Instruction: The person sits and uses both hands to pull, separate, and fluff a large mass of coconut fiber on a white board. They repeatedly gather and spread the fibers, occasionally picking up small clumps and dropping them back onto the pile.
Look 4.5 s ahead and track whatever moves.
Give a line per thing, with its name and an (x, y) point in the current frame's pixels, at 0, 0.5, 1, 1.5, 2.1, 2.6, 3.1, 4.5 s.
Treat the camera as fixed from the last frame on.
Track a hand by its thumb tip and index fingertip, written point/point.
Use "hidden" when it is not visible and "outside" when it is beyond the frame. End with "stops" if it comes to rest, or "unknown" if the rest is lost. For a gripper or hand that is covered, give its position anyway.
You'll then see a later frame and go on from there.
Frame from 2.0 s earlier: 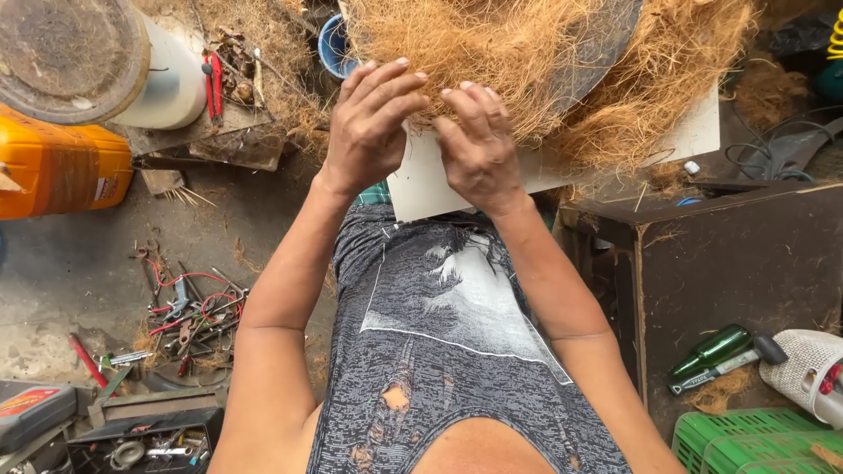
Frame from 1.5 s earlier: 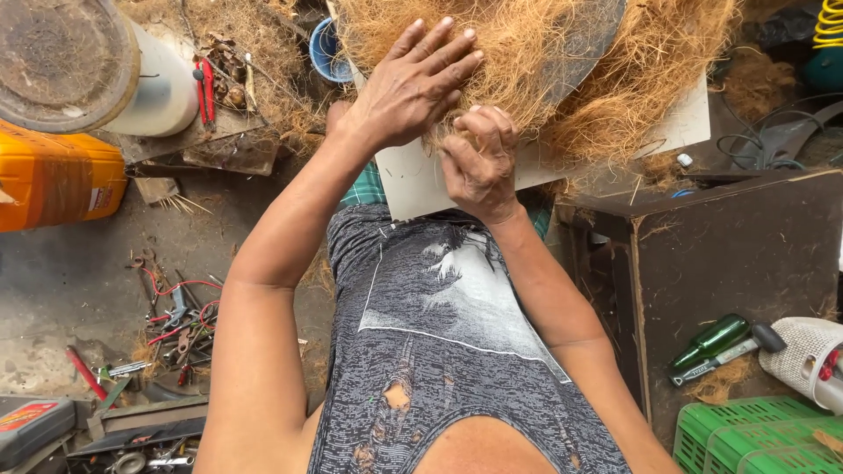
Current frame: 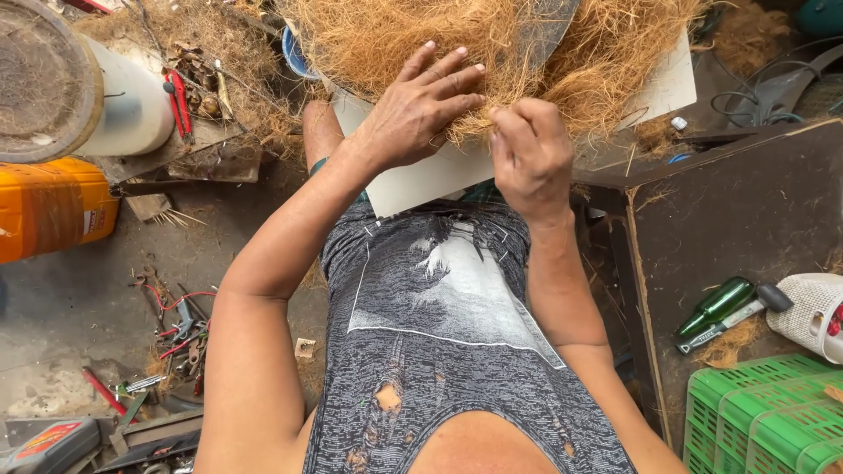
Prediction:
ring-shaped layer of coconut fiber: (415, 39) (411, 34) (413, 34) (425, 33) (422, 35) (420, 32) (420, 34) (433, 42)
left hand: (453, 121)/(484, 98) (449, 90)/(476, 64) (444, 77)/(477, 46) (434, 75)/(470, 40) (439, 81)/(469, 45) (422, 78)/(461, 55) (468, 127)/(531, 80) (418, 36)/(406, 11)
right hand: (501, 122)/(498, 113) (521, 114)/(524, 120) (586, 114)/(592, 125) (567, 125)/(585, 85) (565, 101)/(567, 109) outside (731, 152)/(752, 165) (492, 35)/(511, 29)

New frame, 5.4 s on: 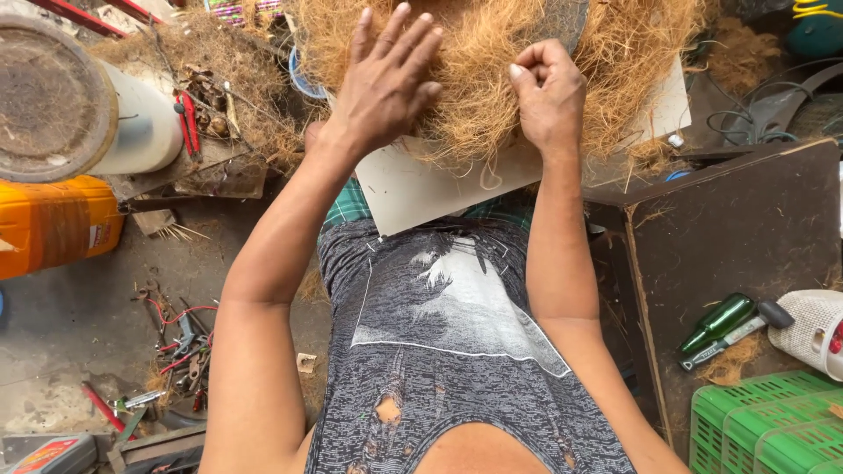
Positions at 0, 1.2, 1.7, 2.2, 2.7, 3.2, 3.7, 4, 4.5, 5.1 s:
ring-shaped layer of coconut fiber: (441, 72) (432, 75) (430, 77) (437, 84) (444, 75) (433, 75) (427, 74) (427, 74) (418, 72) (404, 69)
left hand: (444, 84)/(439, 28) (411, 57)/(426, 31) (418, 63)/(416, 8) (398, 56)/(408, 60) (446, 69)/(448, 45) (470, 85)/(454, 36) (423, 122)/(398, 63) (424, 126)/(432, 122) (436, 120)/(439, 121) (496, 118)/(478, 56)
right hand: (517, 68)/(519, 66) (460, 59)/(453, 44) (451, 53)/(441, 58) (506, 42)/(515, 39) (471, 45)/(468, 51) outside (751, 125)/(795, 114) (485, 120)/(529, 76) (485, 112)/(506, 106) (494, 78)/(502, 80)

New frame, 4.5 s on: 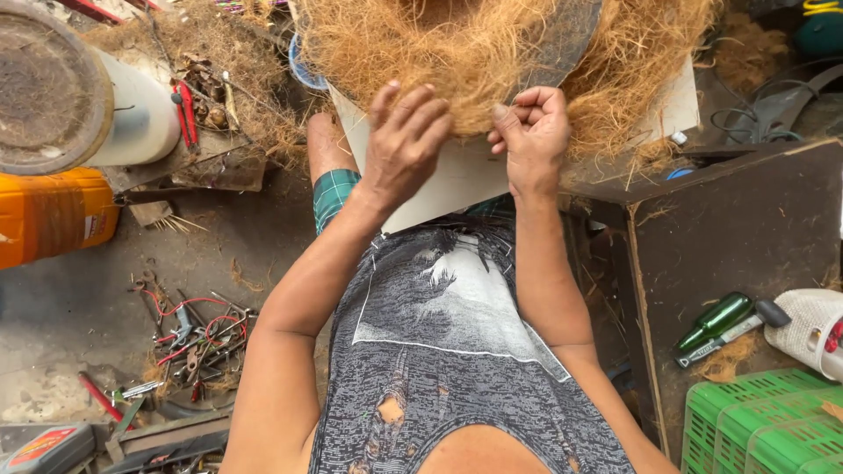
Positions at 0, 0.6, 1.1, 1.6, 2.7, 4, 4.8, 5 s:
ring-shaped layer of coconut fiber: (428, 63) (414, 59) (416, 56) (414, 55) (379, 46) (341, 20) stops
loose pile of coconut fiber: (632, 72) (632, 72) (632, 72) (632, 72) (632, 72) (619, 104) (637, 92) (643, 98)
left hand: (445, 113)/(448, 115) (508, 113)/(491, 48) (479, 127)/(473, 73) (392, 91)/(375, 78) (313, 46)/(291, 43) (543, 152)/(586, 105) (590, 78)/(610, 43) (605, 104)/(617, 51)
right hand: (496, 106)/(518, 101) (506, 71)/(514, 73) (738, 94)/(745, 86) (428, 83)/(419, 66) (593, 148)/(611, 115) (636, 107)/(673, 88) (674, 112)/(680, 116) (678, 111)/(678, 100)

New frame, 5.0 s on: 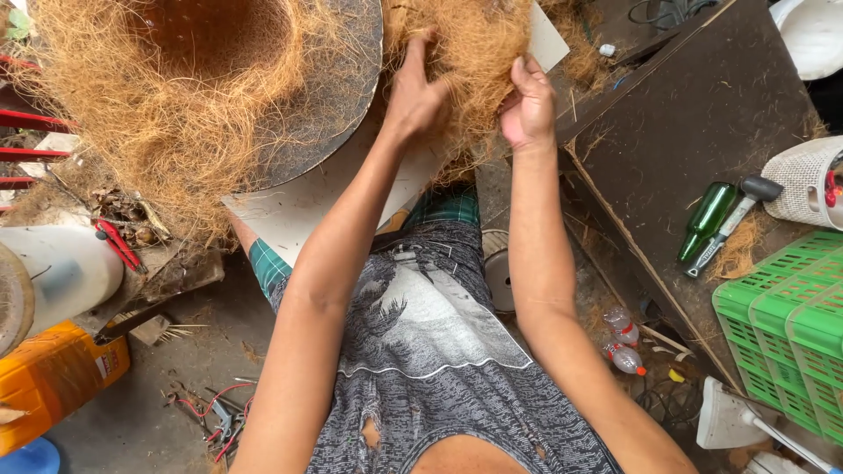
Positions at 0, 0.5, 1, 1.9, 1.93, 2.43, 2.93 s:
loose pile of coconut fiber: (472, 66) (456, 59) (443, 61) (454, 81) (452, 78) (441, 78) (436, 79)
left hand: (445, 86)/(434, 29) (433, 97)/(433, 60) (407, 128)/(423, 80) (424, 129)/(436, 86) (425, 130)/(436, 86) (439, 153)/(430, 112) (420, 109)/(422, 110)
right hand: (513, 61)/(510, 50) (503, 47)/(495, 50) (439, 112)/(444, 77) (547, 167)/(549, 149) (551, 166)/(554, 146) (526, 112)/(545, 79) (490, 93)/(485, 89)

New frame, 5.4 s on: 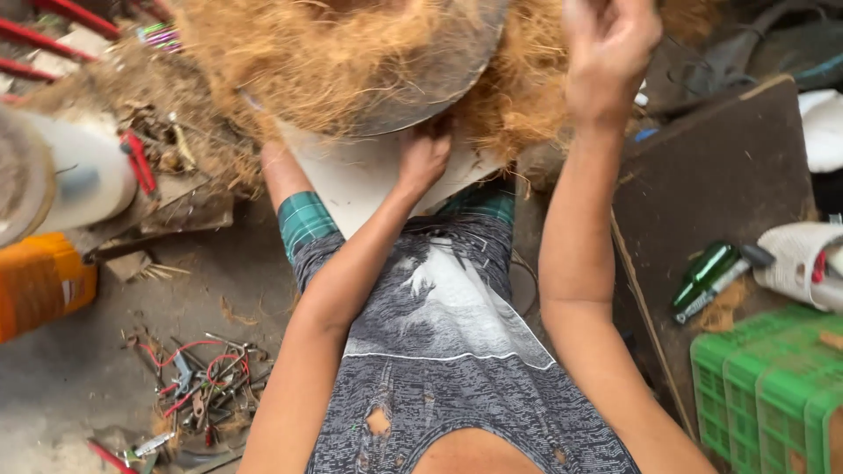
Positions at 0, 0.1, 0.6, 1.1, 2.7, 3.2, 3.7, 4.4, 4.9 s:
loose pile of coconut fiber: (527, 79) (549, 69) (646, 75) (614, 80) (609, 30) (661, 42) (639, 48) (640, 38) (640, 38)
handful-sized clump of coconut fiber: hidden hidden hidden hidden (570, 3) hidden hidden (638, 110) (495, 113)
left hand: (452, 126)/(453, 115) (467, 126)/(468, 126) (503, 132)/(505, 111) (504, 157)/(520, 118) (495, 103)/(532, 61) (535, 76)/(513, 68) (455, 59)/(471, 73) (521, 149)/(495, 102) (475, 130)/(475, 106)
right hand: (565, 27)/(566, 13) (531, 104)/(527, 64) (615, 130)/(613, 126) (529, 72)/(562, 43) outside unknown

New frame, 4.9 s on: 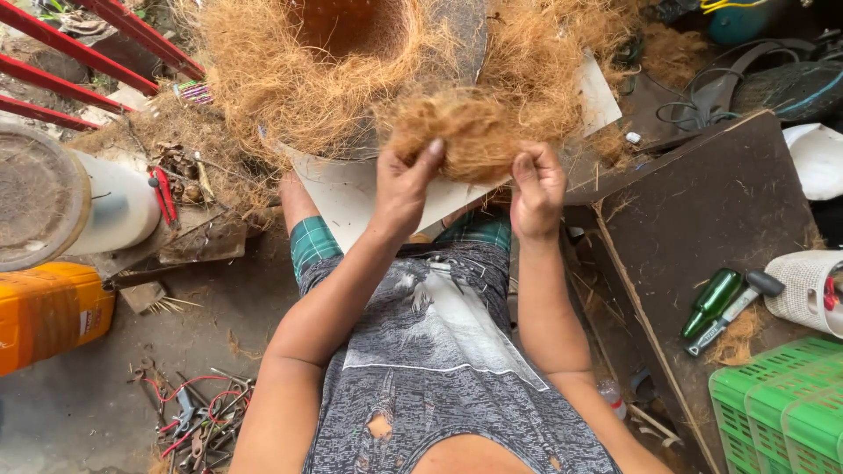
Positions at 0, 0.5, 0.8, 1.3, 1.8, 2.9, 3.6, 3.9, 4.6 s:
handful-sized clump of coconut fiber: (458, 134) (453, 106) (441, 90) (429, 96) (446, 125) (483, 129) (459, 140) (390, 119) (483, 128)
left hand: (440, 147)/(439, 128) (409, 102)/(410, 103) (346, 87)/(345, 93) (424, 114)/(379, 73) (455, 132)/(423, 79) (494, 126)/(491, 105) (459, 115)/(459, 119) (353, 55)/(358, 82) (464, 99)/(462, 91)
right hand: (525, 157)/(516, 153) (501, 100)/(488, 121) (523, 76)/(509, 93) (479, 90)/(486, 96) (480, 99)/(487, 113) (515, 106)/(505, 108) (502, 158)/(519, 154) (576, 193)/(603, 180) (533, 125)/(532, 117)

